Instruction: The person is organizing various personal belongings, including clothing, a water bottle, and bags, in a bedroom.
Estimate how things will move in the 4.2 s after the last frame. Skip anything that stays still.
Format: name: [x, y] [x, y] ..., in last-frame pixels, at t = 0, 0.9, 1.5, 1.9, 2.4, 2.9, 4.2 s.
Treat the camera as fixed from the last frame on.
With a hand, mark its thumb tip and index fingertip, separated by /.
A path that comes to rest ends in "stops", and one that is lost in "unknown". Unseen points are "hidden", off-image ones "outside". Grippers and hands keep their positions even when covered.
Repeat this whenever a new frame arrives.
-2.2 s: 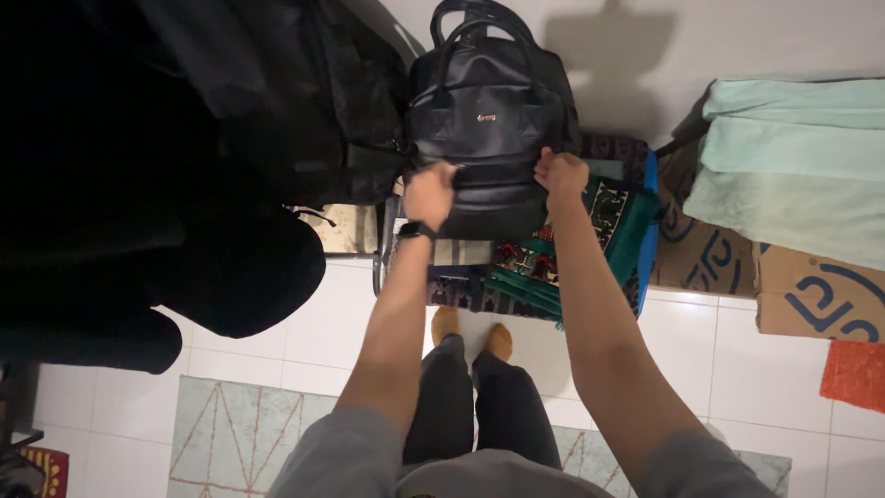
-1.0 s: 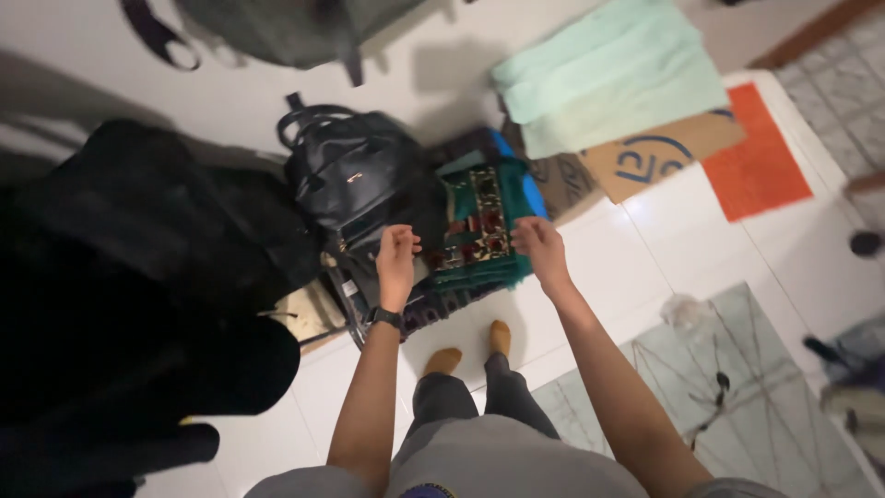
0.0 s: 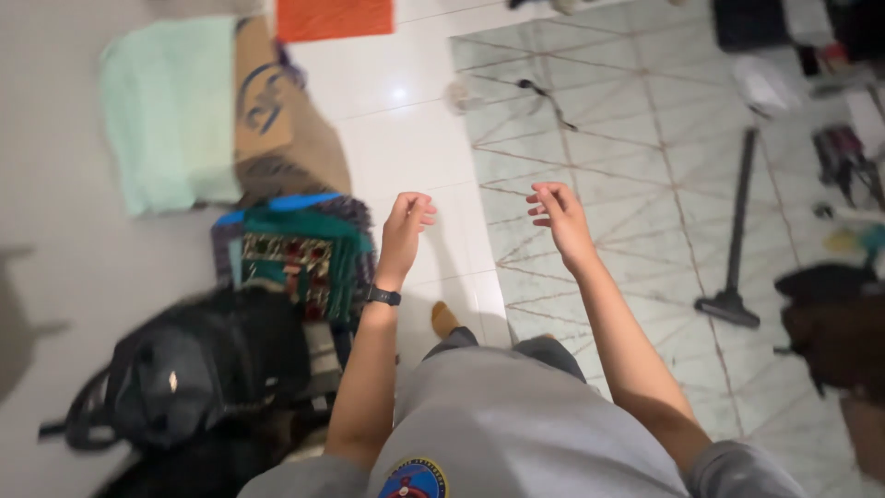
left hand: [420, 200]/[427, 202] [793, 280]/[782, 286] outside outside outside outside outside
right hand: [543, 190]/[534, 189] outside/[874, 368] outside outside outside outside outside

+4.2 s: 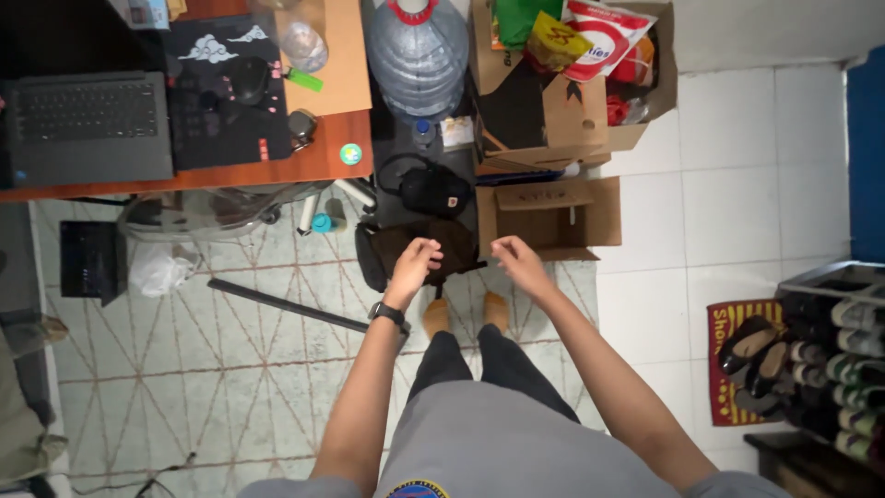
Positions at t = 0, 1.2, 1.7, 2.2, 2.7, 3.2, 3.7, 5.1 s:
brown patterned backpack: [429, 252] [435, 237] [434, 257] [430, 283] [443, 295] [430, 239] [359, 122] [342, 115]
left hand: [433, 242]/[439, 247] [415, 230]/[406, 207] [418, 269]/[414, 257] [415, 311]/[407, 304] [425, 314]/[405, 307] [372, 232]/[354, 222] [263, 55]/[222, 25] [227, 66]/[189, 37]
right hand: [496, 246]/[493, 247] [447, 225]/[445, 205] [451, 267]/[451, 254] [452, 304]/[449, 295] [466, 302]/[467, 289] [459, 223]/[467, 192] [373, 53]/outside [426, 82]/[438, 108]

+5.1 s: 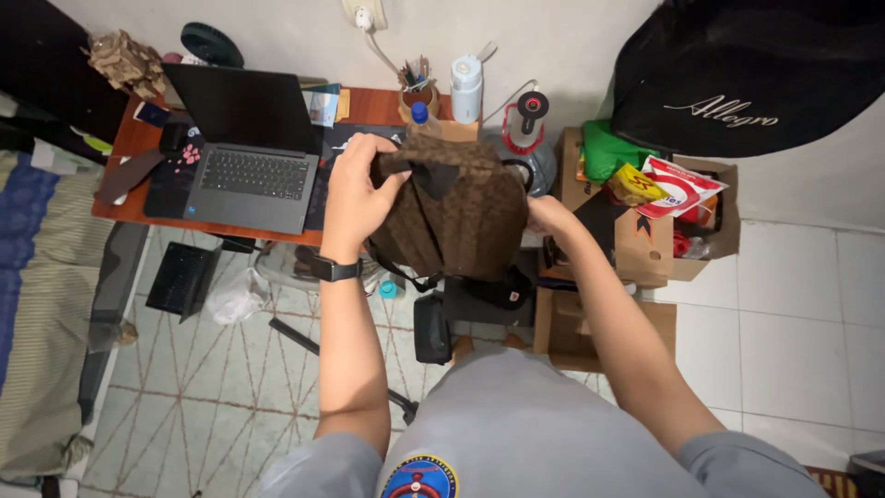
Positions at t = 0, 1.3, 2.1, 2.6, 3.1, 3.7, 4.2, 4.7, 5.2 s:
brown patterned backpack: [448, 210] [415, 196] [419, 193] [418, 194] [419, 190] [414, 190] [422, 187] [425, 186] [437, 192]
left hand: [405, 176]/[391, 156] [534, 186]/[532, 180] [530, 209]/[526, 210] [535, 205]/[530, 209] [529, 187]/[528, 184] [521, 186]/[515, 180] [531, 180]/[528, 183] [513, 148]/[515, 148] [484, 123]/[483, 121]
right hand: [517, 195]/[522, 216] [517, 200]/[516, 199] [535, 203]/[522, 203] [518, 215]/[523, 202] [516, 211]/[519, 200] [506, 195]/[514, 185] [512, 202]/[518, 187] [505, 192]/[515, 193] [506, 194]/[525, 197]

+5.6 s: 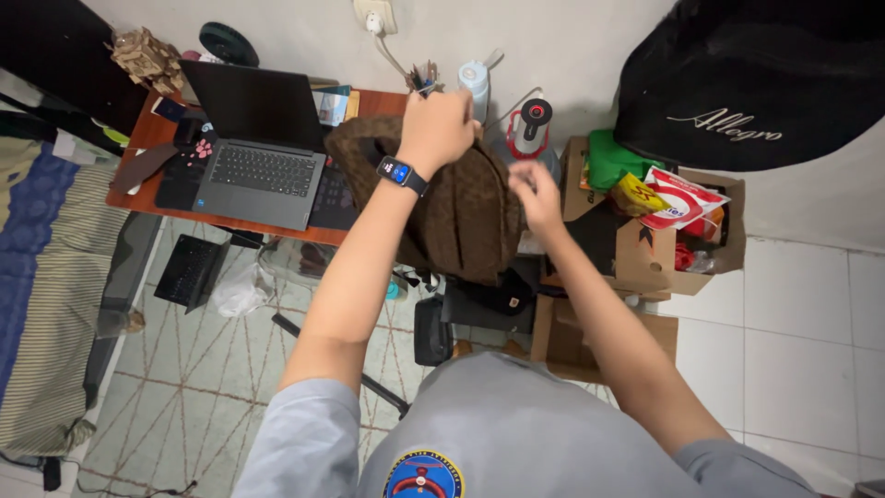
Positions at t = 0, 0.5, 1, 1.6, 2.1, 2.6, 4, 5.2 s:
brown patterned backpack: [442, 198] [439, 204] [440, 204] [439, 210] [434, 211] [439, 214] [443, 210] [462, 211]
left hand: [475, 121]/[463, 117] [463, 127]/[455, 125] [464, 132]/[450, 131] [409, 118]/[397, 122] [386, 122]/[374, 127] [366, 127]/[361, 136] [367, 156]/[365, 163] [367, 172]/[370, 178]
right hand: [507, 181]/[514, 176] [476, 162]/[483, 153] [470, 156]/[482, 152] [438, 142]/[443, 126] [422, 147]/[432, 136] [419, 139]/[429, 134] [401, 146]/[410, 138] [374, 167]/[374, 158]

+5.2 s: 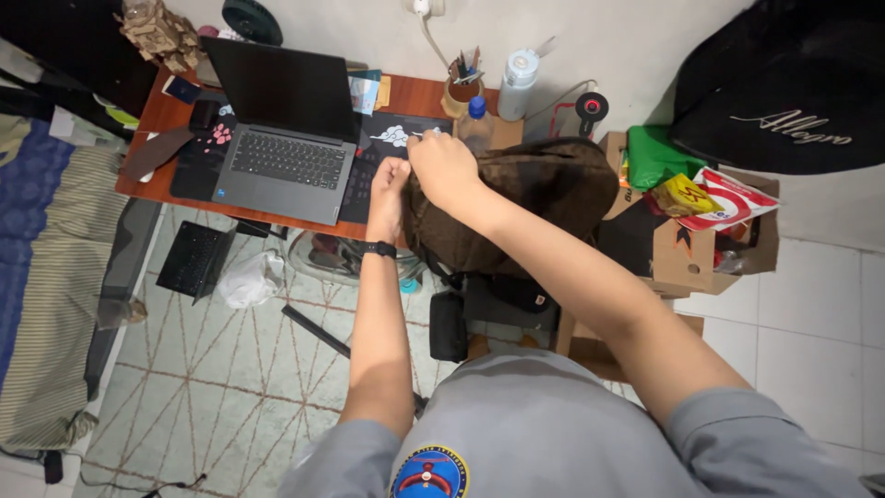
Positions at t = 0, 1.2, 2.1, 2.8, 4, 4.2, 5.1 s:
brown patterned backpack: [509, 208] [511, 223] [551, 407] outside outside outside outside
left hand: [407, 163]/[409, 169] [468, 226]/[462, 217] [483, 409]/[463, 395] outside outside outside outside
right hand: [420, 158]/[420, 149] [512, 217]/[529, 173] [528, 412]/[528, 358] outside outside outside outside

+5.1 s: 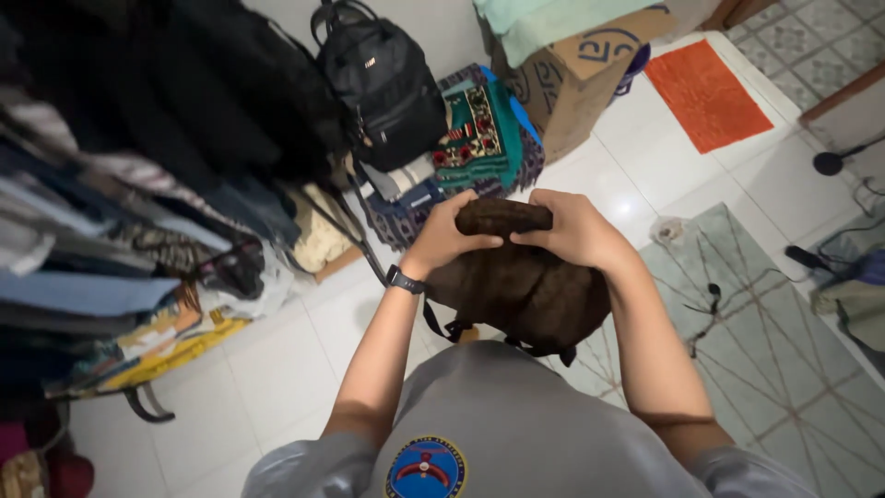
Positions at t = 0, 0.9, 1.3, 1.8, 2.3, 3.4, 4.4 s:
brown patterned backpack: [520, 281] outside outside outside outside outside outside
left hand: [499, 242]/[483, 218] [524, 27]/[496, 3] [520, 15]/outside outside outside outside [621, 100]/[621, 112]
right hand: [518, 240]/[537, 224] outside outside outside outside outside [674, 152]/[664, 153]

